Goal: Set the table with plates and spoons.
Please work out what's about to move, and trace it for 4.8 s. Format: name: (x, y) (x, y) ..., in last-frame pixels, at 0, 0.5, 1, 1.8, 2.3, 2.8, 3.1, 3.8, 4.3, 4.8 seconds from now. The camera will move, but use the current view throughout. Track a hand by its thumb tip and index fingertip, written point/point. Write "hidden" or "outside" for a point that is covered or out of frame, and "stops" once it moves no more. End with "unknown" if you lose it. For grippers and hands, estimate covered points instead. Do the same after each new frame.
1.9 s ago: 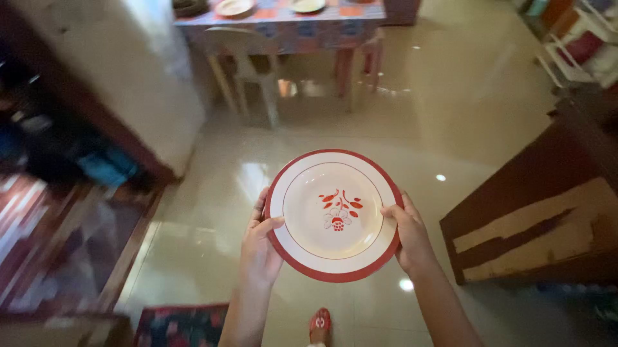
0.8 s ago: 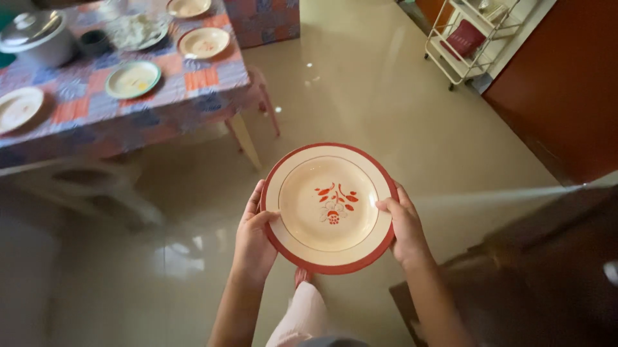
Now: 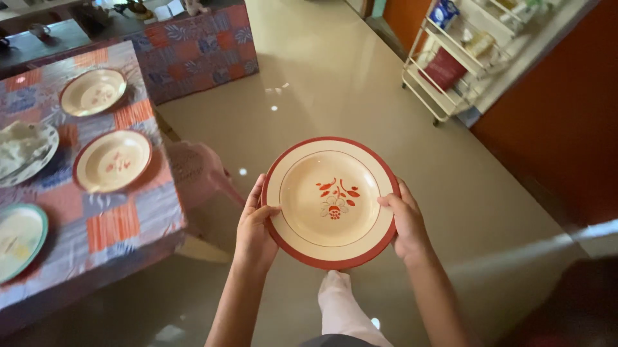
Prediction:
cream plate with red rim and flower print: (330, 202) (306, 95) (247, 38) (150, 1) (86, 2) (46, 31) (31, 61) (19, 117) (9, 121) (12, 125)
left hand: (275, 207)/(267, 176) (269, 105)/(255, 89) (217, 48)/(203, 37) (135, 18)/(115, 14) (84, 26)/(63, 31) (67, 64)/(48, 75) (68, 98)/(53, 111) (81, 147)/(73, 158) (80, 157)/(75, 169) (85, 161)/(84, 174)
right hand: (382, 198)/(381, 173) (341, 84)/(335, 74) (274, 27)/(271, 23) outside outside/(89, 0) (53, 39)/(44, 46) (39, 78)/(29, 87) (27, 151)/(14, 160) (17, 162)/outside (26, 177)/(12, 186)

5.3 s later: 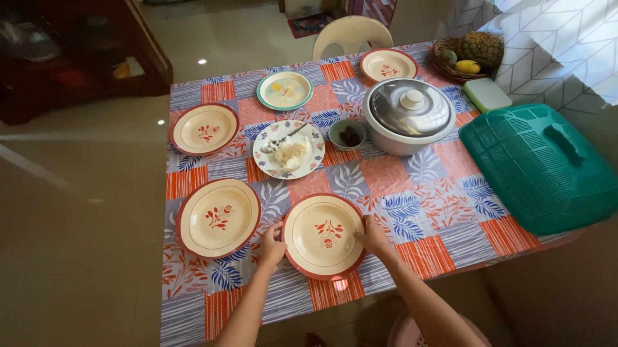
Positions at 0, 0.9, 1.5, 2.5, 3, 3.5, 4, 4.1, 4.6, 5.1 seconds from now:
cream plate with red rim and flower print: (324, 236) (311, 263) (311, 263) hidden hidden hidden hidden hidden hidden hidden
left hand: (285, 243)/(280, 222) (193, 220)/(192, 205) (22, 317)/(15, 296) outside outside (53, 10)/outside outside outside outside outside
right hand: (354, 233)/(363, 218) (350, 208)/(354, 193) (250, 195)/(252, 187) (112, 157)/(106, 137) (119, 77)/(115, 51) (164, 23)/outside outside outside outside outside

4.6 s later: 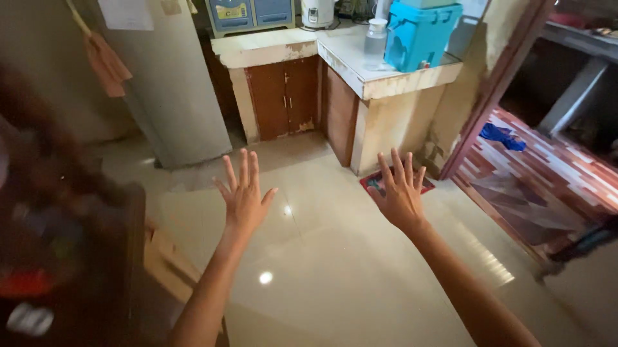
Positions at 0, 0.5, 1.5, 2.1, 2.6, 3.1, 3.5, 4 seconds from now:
left hand: (277, 190)/(252, 153) (268, 129)/(248, 97) (236, 58)/(224, 35) (221, 27)/(211, 8) (199, 3)/outside outside outside outside
right hand: (368, 189)/(381, 154) (336, 124)/(342, 97) (273, 49)/(275, 28) (237, 13)/(236, 3) outside outside outside outside

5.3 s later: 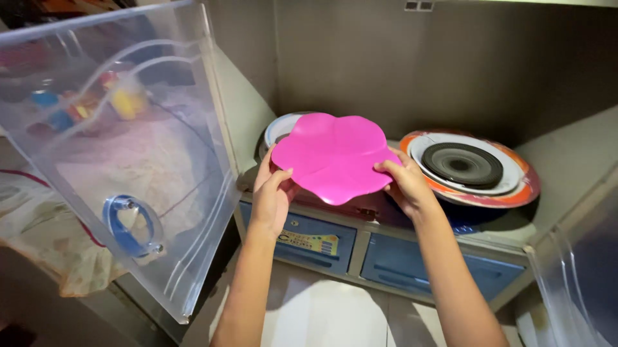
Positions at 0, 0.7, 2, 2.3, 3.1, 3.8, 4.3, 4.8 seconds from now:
pink flower-shaped plate: (334, 157) (394, 187) (540, 319) outside hidden hidden hidden hidden
left hand: (288, 171)/(280, 142) (339, 183)/(336, 157) (470, 270)/(483, 249) outside/(549, 325) unknown
right hand: (378, 164)/(374, 150) (442, 187)/(433, 178) outside outside unknown

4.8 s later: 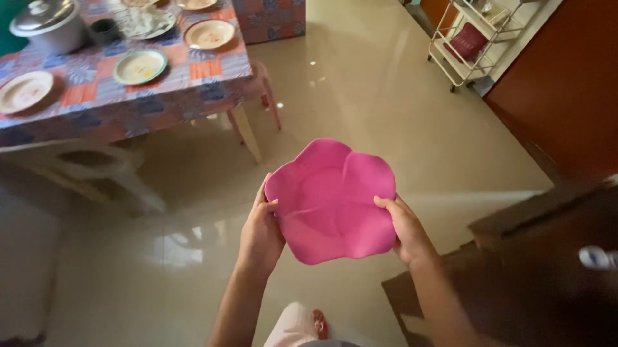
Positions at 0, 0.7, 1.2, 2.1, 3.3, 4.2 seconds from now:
pink flower-shaped plate: (331, 202) (358, 67) (374, 15) outside outside outside
left hand: (276, 204)/(275, 173) (323, 53)/(321, 43) (348, 5)/outside outside outside outside
right hand: (377, 199)/(372, 189) (390, 68)/(391, 72) (400, 13)/(395, 17) outside outside outside

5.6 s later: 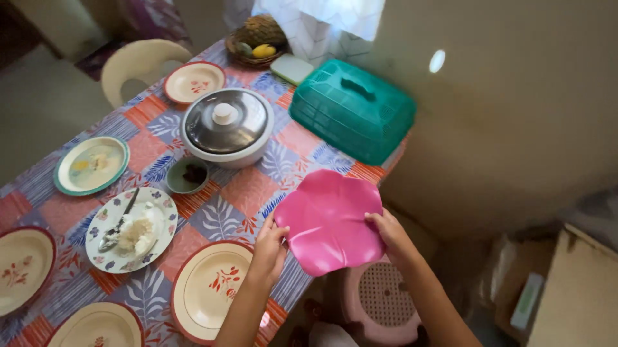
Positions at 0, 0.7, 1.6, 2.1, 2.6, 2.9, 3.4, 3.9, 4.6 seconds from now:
pink flower-shaped plate: (329, 222) (307, 164) (307, 161) (306, 163) (297, 170) (297, 170) (297, 170) (297, 170) hidden
left hand: (288, 229)/(285, 206) (283, 199)/(276, 190) (284, 199)/(273, 190) (285, 200)/(273, 191) (237, 201)/(228, 188) (188, 221)/(173, 208) outside outside outside
right hand: (367, 215)/(361, 207) (331, 172)/(336, 168) (328, 171)/(333, 164) (329, 171)/(333, 168) (338, 161)/(343, 153) (326, 148)/(330, 137) (212, 185)/(212, 170) outside/(16, 330) outside

